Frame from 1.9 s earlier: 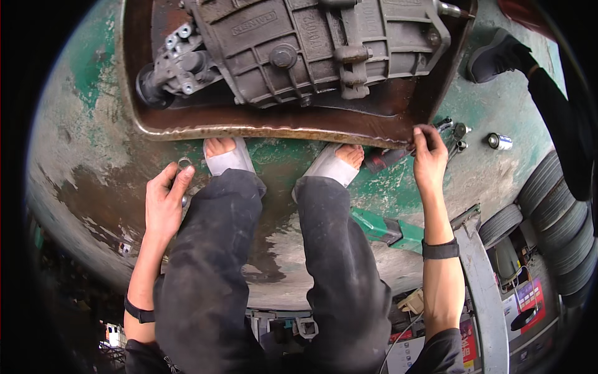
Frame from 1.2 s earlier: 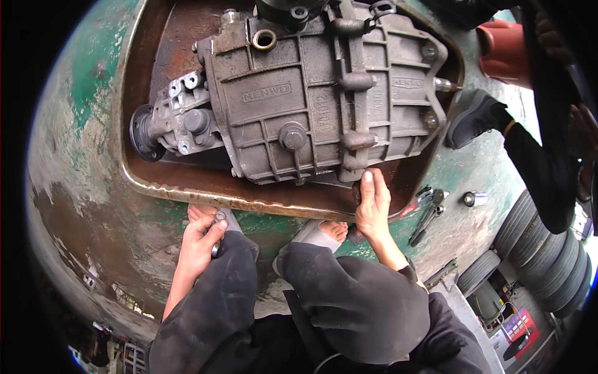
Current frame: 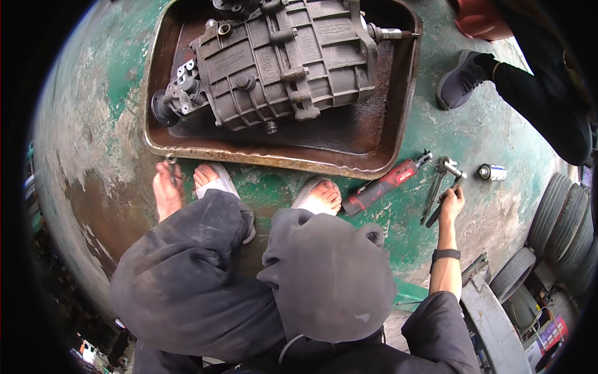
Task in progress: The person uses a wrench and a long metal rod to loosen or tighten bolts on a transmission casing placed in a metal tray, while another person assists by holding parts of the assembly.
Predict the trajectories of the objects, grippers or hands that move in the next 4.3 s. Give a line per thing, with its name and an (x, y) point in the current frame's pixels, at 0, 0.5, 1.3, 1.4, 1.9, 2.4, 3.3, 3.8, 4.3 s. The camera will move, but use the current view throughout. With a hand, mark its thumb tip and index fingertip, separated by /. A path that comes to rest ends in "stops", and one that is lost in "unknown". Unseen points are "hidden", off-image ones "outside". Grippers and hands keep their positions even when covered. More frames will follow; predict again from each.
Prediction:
black-handled ratchet with deep socket: (447, 199) (367, 150) (364, 155) (368, 156) (364, 159) (371, 159) (441, 218) stops
shorter silver combination wrench: (173, 174) (205, 132) (262, 104) (262, 104) (264, 99) (264, 101) (334, 117) (341, 132) (345, 133)
longer silver combination wrench: (175, 181) (185, 144) (250, 108) (252, 108) (254, 110) (254, 112) (345, 157) (366, 170) (383, 177)
left hand: (157, 161)/(176, 169) (260, 137)/(229, 140) (297, 120)/(317, 97) (295, 116)/(324, 95) (293, 112)/(321, 104) (291, 113)/(323, 103) (352, 45)/(365, 66) (335, 110)/(349, 113) (339, 117)/(350, 122)
right hand: (448, 189)/(448, 188) (363, 105)/(352, 126) (370, 99)/(339, 120) (363, 99)/(340, 125) (355, 98)/(353, 126) (365, 96)/(353, 123) (399, 168)/(410, 150) (351, 160)/(341, 159) (364, 161)/(362, 150)

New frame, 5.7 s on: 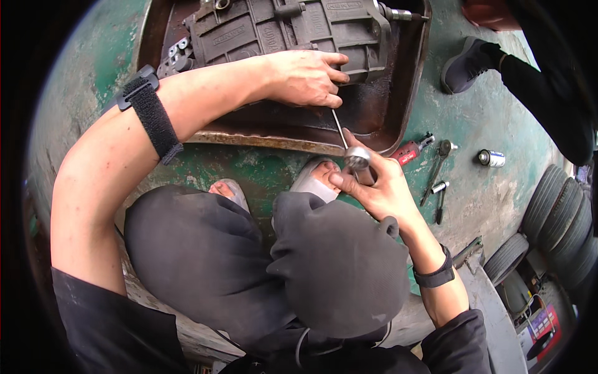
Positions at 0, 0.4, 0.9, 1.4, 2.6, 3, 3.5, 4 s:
shorter silver combination wrench: (336, 120) (341, 142) (339, 127) (342, 123) (343, 122) (339, 130) (337, 131) (343, 135)
longer silver combination wrench: (366, 178) (418, 216) (427, 221) (423, 198) (414, 201) (412, 215) (401, 222) (420, 195)
left hand: (316, 106)/(336, 98) (319, 103)/(326, 97) (322, 98)/(328, 91) (320, 94)/(334, 88) (321, 91)/(335, 87) (322, 98)/(331, 91) (314, 106)/(333, 94) (309, 94)/(337, 93)
right hand: (332, 182)/(344, 133) (403, 207)/(401, 189) (407, 206)/(419, 199) (398, 198)/(406, 186) (410, 203)/(411, 194) (394, 206)/(408, 194) (393, 224)/(412, 243) (420, 203)/(441, 202)

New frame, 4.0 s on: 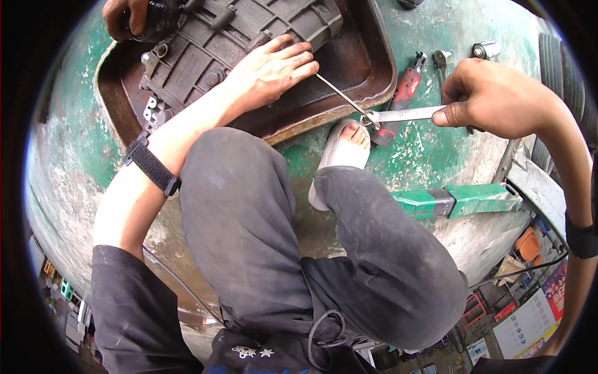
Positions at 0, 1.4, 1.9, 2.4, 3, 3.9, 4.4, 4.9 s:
longer silver combination wrench: (439, 112) (449, 137) (444, 149) (440, 151) (434, 150) (430, 156) (406, 155) (387, 141)
left hand: (289, 76)/(313, 61) (301, 72)/(311, 65) (302, 70)/(311, 62) (298, 70)/(313, 62) (301, 75)/(312, 67) (292, 81)/(313, 67) (287, 83)/(308, 68) (296, 81)/(309, 68)
right hand: (443, 120)/(461, 110) (456, 146)/(493, 164) (451, 161)/(474, 173) (448, 164)/(473, 185) (446, 169)/(469, 179) (445, 175)/(465, 187) (413, 167)/(425, 173) (392, 149)/(405, 152)

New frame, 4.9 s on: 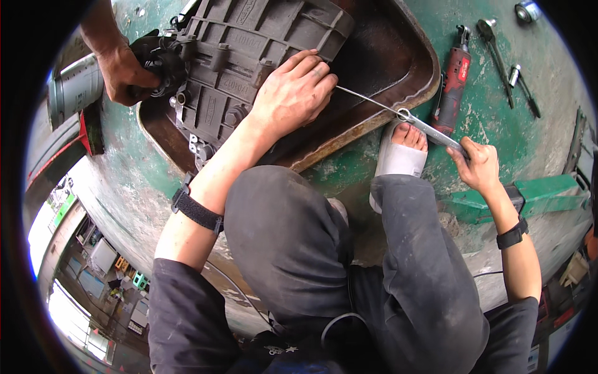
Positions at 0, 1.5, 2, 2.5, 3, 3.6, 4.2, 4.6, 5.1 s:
shorter silver combination wrench: (364, 98) (334, 26) (325, 25) (332, 41) (338, 52) (343, 51) (341, 51) (335, 56) (333, 55)
longer silver combination wrench: (443, 139) (476, 17) outside (488, 55) (444, 178) (427, 199) (453, 187) (440, 190) (448, 176)
left hand: (325, 92)/(333, 77) (258, 56)/(280, 41) (284, 72)/(282, 38) (298, 59)/(286, 50) (302, 63)/(287, 52) (302, 64)/(290, 49) (295, 63)/(289, 49) (293, 62)/(283, 51) (289, 62)/(281, 49)
right hand: (449, 149)/(464, 151) (508, 166)/(542, 149) (507, 184)/(561, 152) unknown

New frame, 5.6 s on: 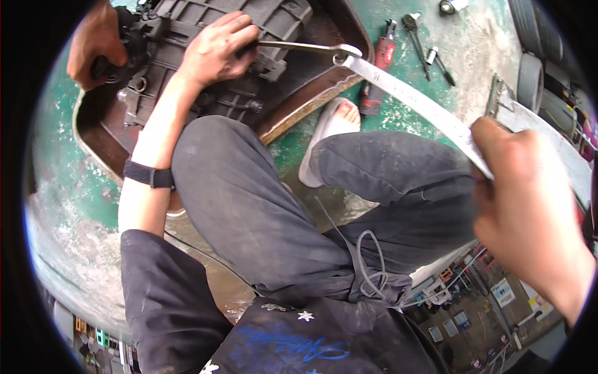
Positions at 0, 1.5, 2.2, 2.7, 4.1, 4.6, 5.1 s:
shorter silver combination wrench: (301, 47) (304, 56) (316, 27) (296, 7) (242, 5) (226, 3) outside
longer silver combination wrench: (436, 114) (374, 104) (360, 111) (420, 23) outside outside outside
left hand: (253, 47)/(252, 35) (260, 54)/(257, 44) (245, 19)/(264, 2) (232, 8)/outside (217, 29)/(211, 13) (219, 28)/(211, 15) (226, 25)/(212, 16)
right hand: (489, 185)/(484, 168) (376, 123)/(389, 125) (364, 134)/(378, 141) (376, 28)/(366, 14) outside outside outside

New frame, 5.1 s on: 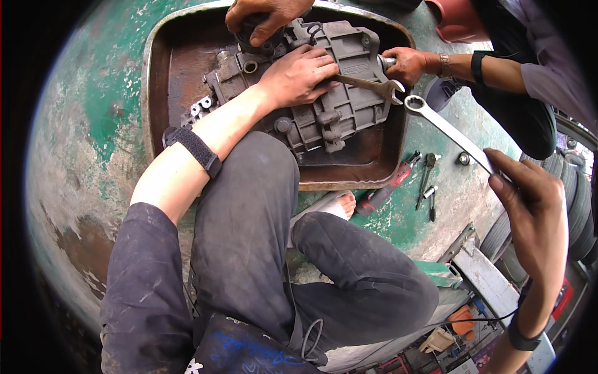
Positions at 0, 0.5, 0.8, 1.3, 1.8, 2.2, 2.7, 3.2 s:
shorter silver combination wrench: (363, 84) (370, 83) (375, 83) (373, 85) (364, 87) stops
longer silver combination wrench: (475, 152) (476, 118) (480, 94) (481, 116) (515, 121) (496, 125) (484, 116) (482, 126)
right hand: (500, 188)/(500, 163) (488, 138)/(499, 133) (487, 131)/(498, 124) (509, 127)/(512, 108) unknown

